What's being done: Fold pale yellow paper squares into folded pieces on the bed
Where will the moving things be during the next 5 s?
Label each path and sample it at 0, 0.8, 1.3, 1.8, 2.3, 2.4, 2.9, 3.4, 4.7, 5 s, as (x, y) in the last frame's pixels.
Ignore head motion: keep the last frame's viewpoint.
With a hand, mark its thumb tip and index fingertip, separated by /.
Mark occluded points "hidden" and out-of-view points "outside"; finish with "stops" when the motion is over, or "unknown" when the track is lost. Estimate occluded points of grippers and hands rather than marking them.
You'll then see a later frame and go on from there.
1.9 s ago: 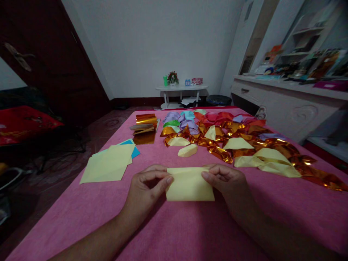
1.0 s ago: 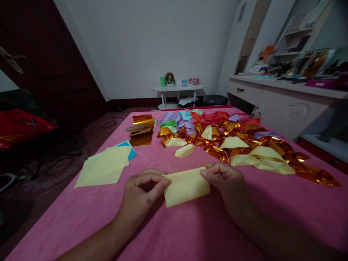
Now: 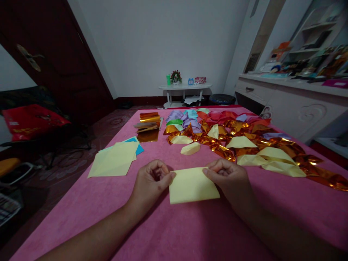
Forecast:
pale yellow paper square: (194, 185) (194, 183) (194, 185) (191, 187) (197, 187) (182, 187) (182, 186) (183, 187) (188, 188) (195, 180)
left hand: (175, 173)/(167, 177) (188, 176)/(186, 176) (193, 196)/(183, 178) (182, 203)/(181, 181) unknown
right hand: (203, 168)/(213, 175) (203, 173)/(205, 175) (203, 173)/(205, 175) (203, 171)/(203, 169) (154, 213)/(170, 167) (176, 218)/(181, 173) (204, 210)/(196, 181) (193, 204)/(187, 182) (197, 167)/(205, 181) (202, 162)/(205, 172)

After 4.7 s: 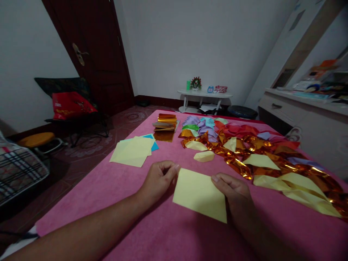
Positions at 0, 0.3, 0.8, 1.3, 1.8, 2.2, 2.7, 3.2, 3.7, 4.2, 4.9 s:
pale yellow paper square: (200, 194) (207, 187) (203, 195) (192, 177) (191, 177) (191, 177) (191, 178) (198, 172) (192, 164) (195, 163) (198, 164)
left hand: (181, 165)/(175, 179) (182, 167)/(185, 164) (191, 183)/(192, 173) (185, 169)/(181, 176) (170, 169)/(176, 156) (184, 202)/(190, 192) (183, 189)/(180, 185) (187, 183)/(185, 183) (184, 175)/(184, 179) (183, 172)/(183, 179) (183, 173)/(180, 177)
right hand: (212, 176)/(219, 191) (217, 172)/(219, 182) (213, 173)/(212, 185) (219, 186)/(206, 181) (208, 188)/(197, 185) (205, 193)/(198, 195) (204, 185)/(207, 189) (206, 180)/(212, 185) (209, 177)/(207, 177) (212, 175)/(212, 176) (214, 174)/(217, 179)

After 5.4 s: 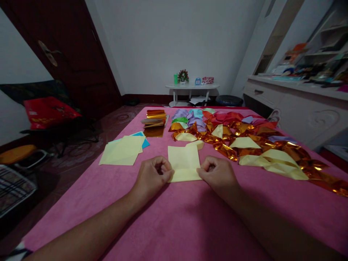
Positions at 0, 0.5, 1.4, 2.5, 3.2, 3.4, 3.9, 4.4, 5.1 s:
pale yellow paper square: (184, 164) (185, 163) (186, 163) (182, 160) (173, 148) (178, 156) (197, 192) (194, 156) (185, 152)
left hand: (172, 171)/(169, 172) (179, 176)/(183, 179) (176, 179)/(181, 182) (186, 184)/(184, 181) (167, 153)/(167, 156) (169, 153)/(169, 157) (182, 170)/(186, 167) (173, 153)/(182, 165) (173, 155)/(173, 162)
right hand: (200, 168)/(204, 173) (201, 171)/(202, 172) (161, 208)/(171, 165) (191, 178)/(184, 170) (204, 153)/(201, 157) (202, 154)/(199, 144) (195, 173)/(189, 168) (196, 164)/(194, 163) (191, 170)/(192, 155)

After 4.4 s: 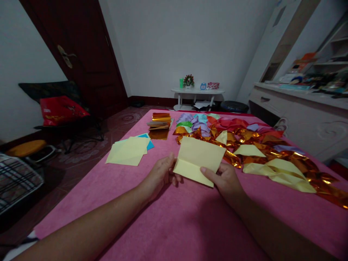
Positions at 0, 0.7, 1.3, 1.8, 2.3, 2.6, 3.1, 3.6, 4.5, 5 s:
pale yellow paper square: (198, 160) (189, 156) (196, 171) (188, 174) (190, 174) (190, 173) (192, 169) (191, 171) stops
left hand: (178, 156)/(185, 169) (178, 158)/(177, 165) (183, 175)/(183, 152) (184, 167)/(183, 159) (188, 171)/(185, 161) (184, 166)/(186, 167) (186, 170)/(188, 172) (189, 176)/(193, 169) (185, 172)/(190, 172) (185, 173)/(190, 175)
right hand: (200, 168)/(197, 168) (195, 174)/(196, 159) (209, 164)/(209, 159) (198, 172)/(197, 163) (197, 172)/(197, 159) (199, 168)/(198, 165) (201, 169)/(203, 172) (202, 171)/(201, 171) (202, 170)/(206, 171) (203, 168)/(208, 170)

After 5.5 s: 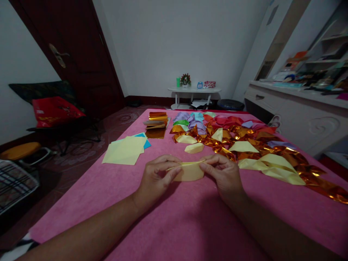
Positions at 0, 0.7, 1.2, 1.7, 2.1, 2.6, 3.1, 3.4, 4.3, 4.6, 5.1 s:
left hand: (180, 167)/(185, 169) (179, 165)/(183, 172) (183, 169)/(183, 177) (174, 161)/(176, 164) (175, 162)/(177, 167) (175, 161)/(176, 166) (174, 162)/(175, 166) (175, 162)/(176, 166) (173, 159)/(174, 163) stops
right hand: (200, 164)/(206, 165) (205, 159)/(210, 162) (205, 160)/(210, 163) (201, 163)/(205, 164) (203, 161)/(208, 163) (204, 160)/(208, 164) (201, 162)/(206, 160) stops

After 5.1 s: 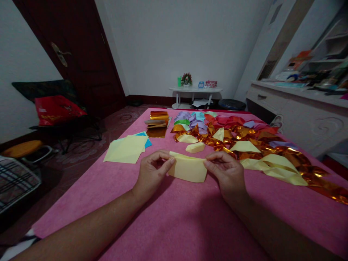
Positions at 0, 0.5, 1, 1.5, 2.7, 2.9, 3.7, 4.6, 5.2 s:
pale yellow paper square: (188, 167) (187, 168) (188, 168) (187, 168) (187, 169) (188, 168) (189, 170) (190, 175) (189, 179)
left hand: (175, 159)/(173, 162) (173, 159)/(173, 161) (174, 160)/(172, 161) (173, 159)/(170, 162) (173, 160)/(169, 164) (173, 159)/(169, 163) (179, 166)/(180, 166) (180, 168)/(181, 174) (183, 173)/(184, 178)
right hand: (204, 160)/(208, 160) (203, 161)/(207, 161) (203, 162)/(206, 162) (203, 162)/(207, 161) (203, 161)/(208, 161) (204, 161)/(208, 161) (203, 162)/(207, 162) (200, 164)/(204, 164) (193, 174)/(191, 170)

